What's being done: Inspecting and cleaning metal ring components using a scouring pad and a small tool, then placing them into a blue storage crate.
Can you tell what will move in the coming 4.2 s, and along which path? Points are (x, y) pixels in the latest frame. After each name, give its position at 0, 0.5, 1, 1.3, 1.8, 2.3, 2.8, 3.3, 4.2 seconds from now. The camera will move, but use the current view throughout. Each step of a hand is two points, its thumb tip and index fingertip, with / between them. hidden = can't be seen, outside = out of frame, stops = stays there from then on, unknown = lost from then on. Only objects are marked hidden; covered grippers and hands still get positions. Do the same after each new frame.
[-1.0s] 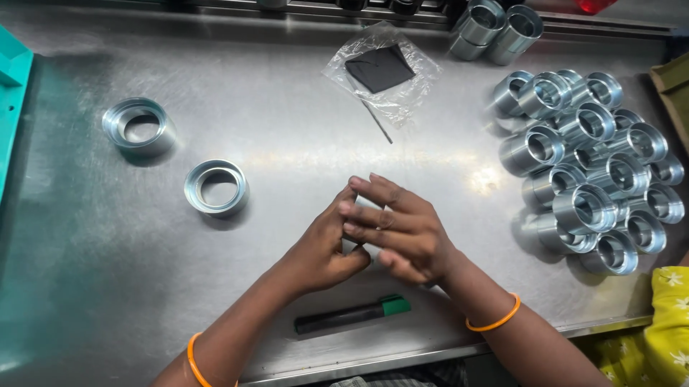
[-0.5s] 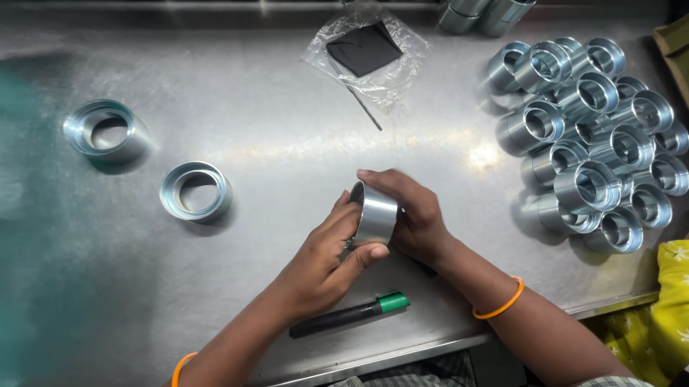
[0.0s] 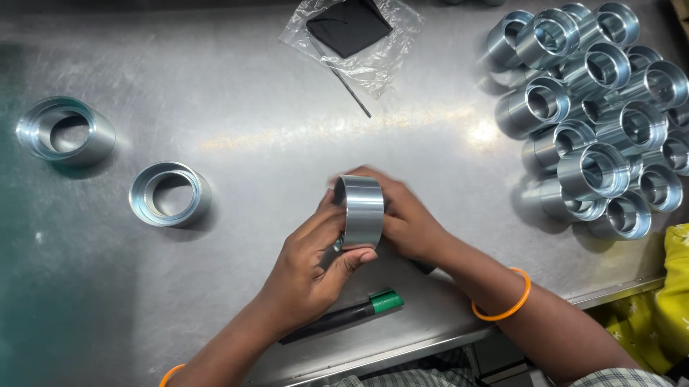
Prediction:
shiny metal ring: (361, 212) (351, 222) (338, 200) (325, 201) (293, 211) (297, 234) (239, 198) (180, 192) (158, 203)
shiny metal ring: (593, 171) (593, 171) (593, 171) (593, 171) (593, 171) (593, 171) (593, 171) (597, 188) (356, 213)
shiny metal ring: (169, 195) (169, 195) (169, 195) (169, 195) (169, 195) (169, 195) (169, 195) (100, 229) (81, 232)
left hand: (373, 256)/(369, 235) (362, 256)/(366, 235) (349, 237)/(352, 226) (294, 195)/(325, 199) (236, 192)/(299, 169) (277, 206)/(275, 157) (272, 190)/(234, 146) (212, 188)/(206, 167) (360, 250)/(356, 233)
right hand: (353, 209)/(332, 185) (344, 209)/(332, 174) (354, 202)/(328, 173) (347, 200)/(330, 180) (334, 245)/(323, 214) (358, 293)/(339, 258) (583, 120)/(617, 110) (557, 158)/(607, 132) (350, 204)/(330, 191)

